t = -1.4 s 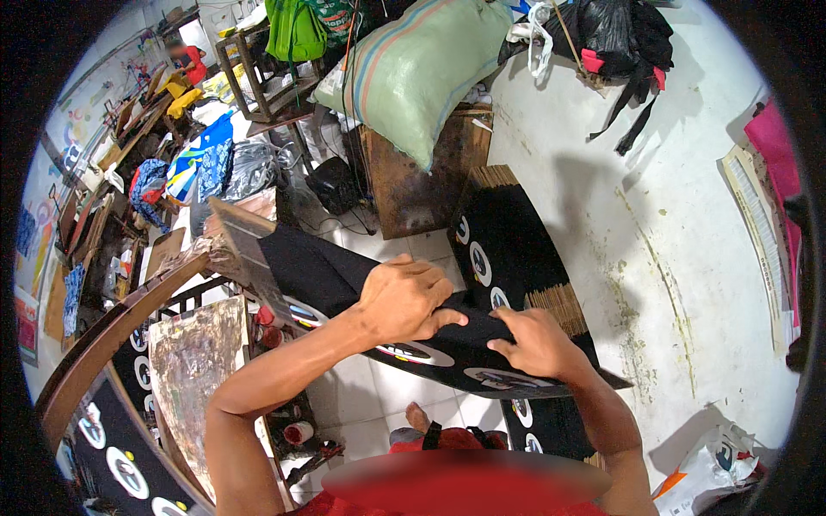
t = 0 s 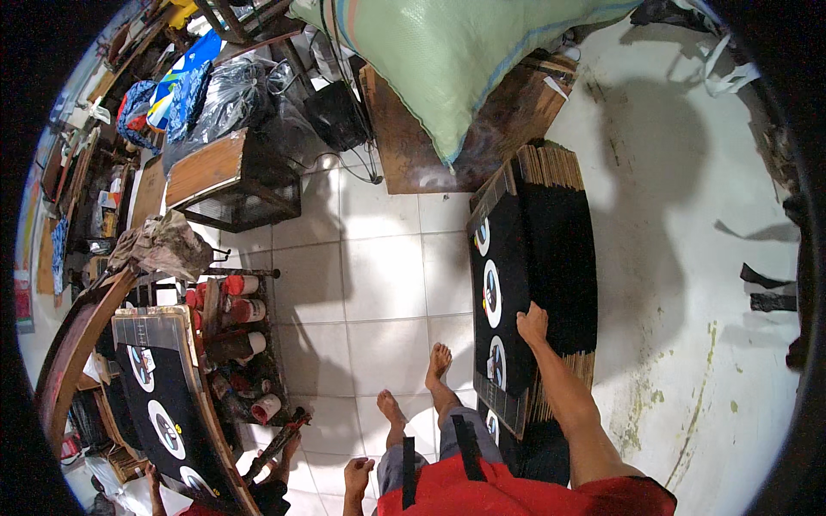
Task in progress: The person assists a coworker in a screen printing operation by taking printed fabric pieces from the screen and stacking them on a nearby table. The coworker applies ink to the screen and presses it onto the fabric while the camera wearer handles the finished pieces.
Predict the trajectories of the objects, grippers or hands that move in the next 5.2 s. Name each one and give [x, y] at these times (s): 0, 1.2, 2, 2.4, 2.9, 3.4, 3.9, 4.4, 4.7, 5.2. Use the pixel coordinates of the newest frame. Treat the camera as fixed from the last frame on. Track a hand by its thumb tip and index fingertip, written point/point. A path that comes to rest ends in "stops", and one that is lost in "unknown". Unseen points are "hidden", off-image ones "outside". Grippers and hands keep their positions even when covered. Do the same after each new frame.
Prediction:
board with black cat-print fabric: [497, 294] [497, 267] [496, 266] [495, 266] [499, 259] [498, 268] stops
left hand: [372, 463]/[368, 463] [352, 451]/[353, 456] [318, 431]/[319, 433] [316, 453]/[317, 453] [318, 427]/[317, 426] [324, 440]/[323, 439] [342, 451]/[342, 451] [362, 481]/[363, 480] [375, 494]/[376, 494] [355, 469]/[358, 466]
right hand: [521, 313]/[531, 304] [538, 369]/[547, 363] [527, 388]/[535, 377] [529, 387]/[536, 377] [532, 388]/[535, 378] [529, 389]/[535, 380] [472, 428]/[475, 421] [487, 456]/[491, 450] [490, 462]/[492, 459] [469, 452]/[472, 447]

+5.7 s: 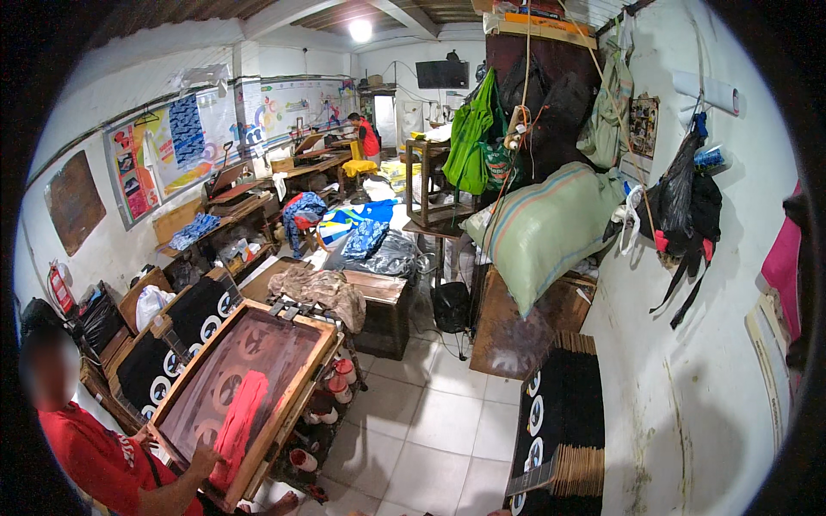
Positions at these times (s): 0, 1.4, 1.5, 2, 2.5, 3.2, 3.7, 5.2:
left hand: outside outside outside outside outside outside [337, 511]/[337, 513] outside
right hand: outside outside outside outside outside [429, 494]/[430, 491] outside [457, 507]/[454, 510]

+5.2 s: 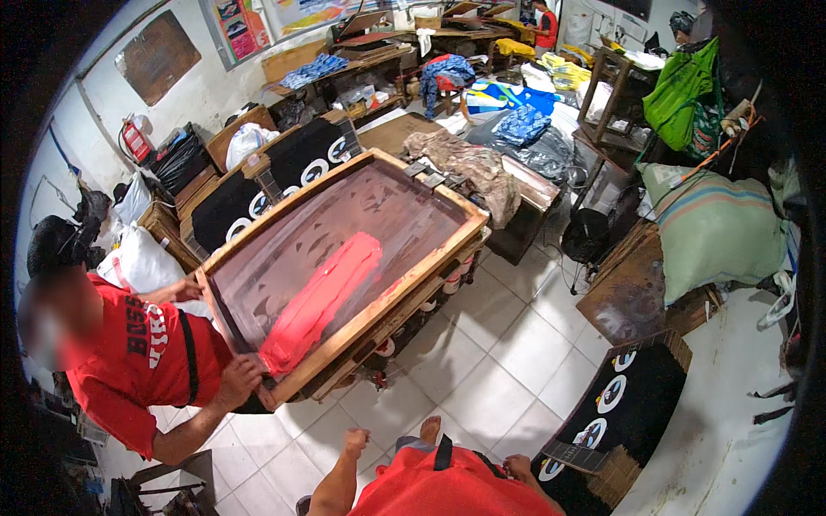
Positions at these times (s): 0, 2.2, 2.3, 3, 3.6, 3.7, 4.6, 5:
board with black cat-print fabric: hidden [592, 435] [592, 442] outside [502, 510] [505, 507] [524, 511] [526, 512]
left hand: [364, 431]/[365, 433] [602, 257]/[564, 241] [615, 262]/[575, 252] outside [477, 487]/[490, 472] [423, 477]/[428, 462] [383, 495]/[378, 488] [371, 494]/[367, 489]
right hand: [508, 457]/[503, 459] outside outside outside outside outside outside outside

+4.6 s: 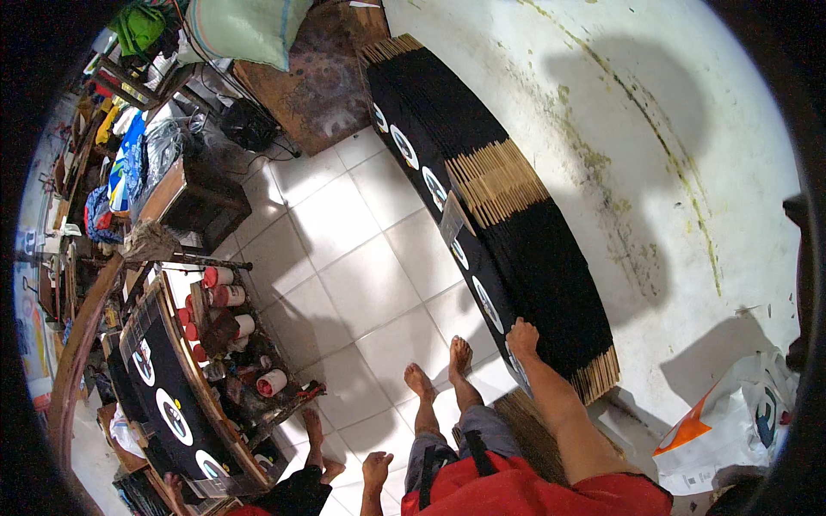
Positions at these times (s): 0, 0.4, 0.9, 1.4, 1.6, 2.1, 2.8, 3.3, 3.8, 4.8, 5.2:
left hand: [391, 456]/[385, 455] [388, 464]/[385, 464] [384, 462]/[382, 463] [385, 458]/[384, 459] [384, 459]/[383, 460] [386, 460]/[383, 460] [381, 447]/[380, 448] [381, 446]/[381, 448] [391, 439]/[392, 437] [300, 366]/[307, 366] [362, 380]/[365, 381]
right hand: [515, 330]/[519, 326] [521, 329]/[526, 322] [525, 326]/[530, 319] [525, 327]/[530, 319] [526, 325]/[530, 317] [525, 324]/[533, 315] [521, 340]/[530, 330] [505, 348]/[507, 337] [484, 321]/[489, 315] [426, 293]/[429, 289] [457, 264]/[457, 261]

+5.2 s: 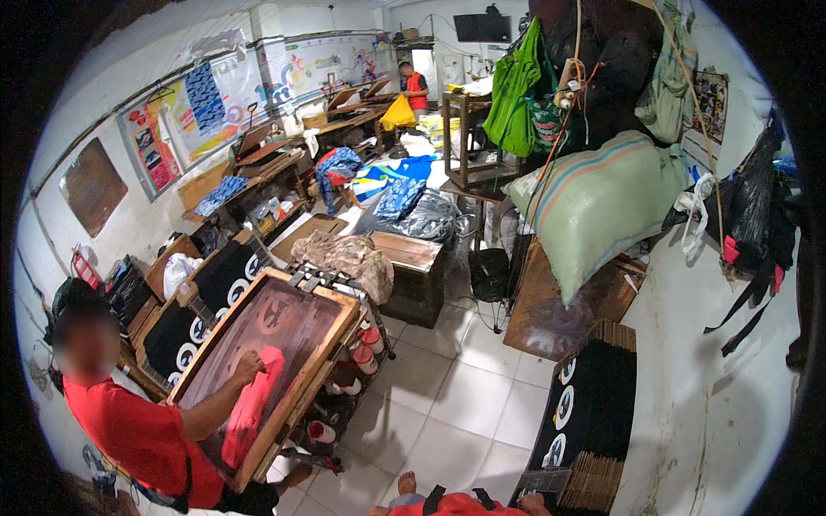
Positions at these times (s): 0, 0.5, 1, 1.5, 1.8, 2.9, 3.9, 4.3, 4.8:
left hand: [392, 509]/[390, 510] [396, 504]/[398, 502] [393, 501]/[391, 505] [386, 495]/[386, 500] [386, 492]/[387, 496] [386, 499]/[385, 502] [237, 475]/[241, 478] [235, 472]/[239, 476] [243, 475]/[244, 478]
right hand: [520, 508]/[521, 506] [505, 488]/[505, 488] [509, 501]/[511, 500] [498, 483]/[498, 485] [500, 494]/[502, 494] [499, 477]/[498, 478] [310, 410]/[314, 411] [288, 382]/[287, 384] [293, 385]/[292, 385]

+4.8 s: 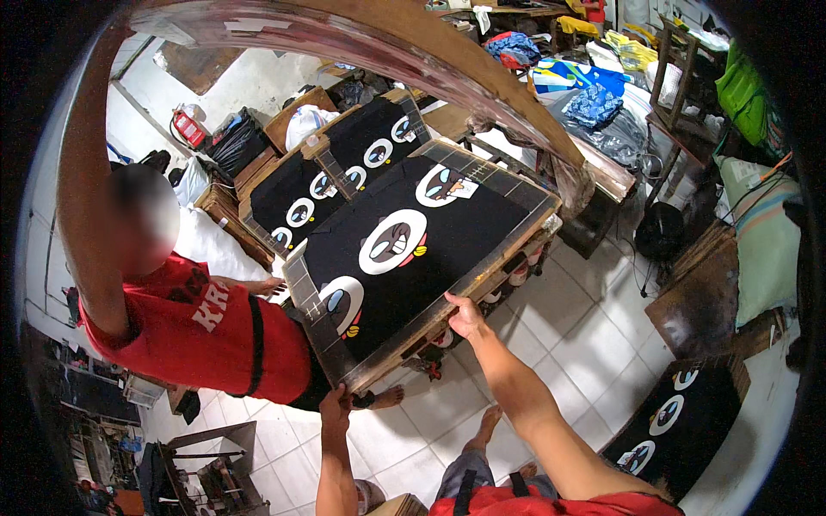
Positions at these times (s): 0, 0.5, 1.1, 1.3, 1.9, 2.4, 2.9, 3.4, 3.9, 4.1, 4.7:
board with black cat-print fabric: [398, 243] [425, 281] [654, 415] [705, 412] [727, 401] [731, 413] [715, 515] [666, 451] [633, 451] [639, 453] [675, 420]
left hand: [341, 387]/[342, 390] [303, 396]/[299, 395] [536, 313]/[515, 287] [658, 217]/[632, 181] [771, 156]/[729, 114] [783, 175]/[760, 165] unknown
right hand: [447, 294]/[443, 291] [495, 360]/[492, 356] outside/[644, 501] outside/[657, 511] outside/[654, 495] outside/[650, 507] outside [668, 500]/[678, 494] [640, 473]/[644, 475] [646, 475]/[651, 475] [678, 443]/[681, 444]

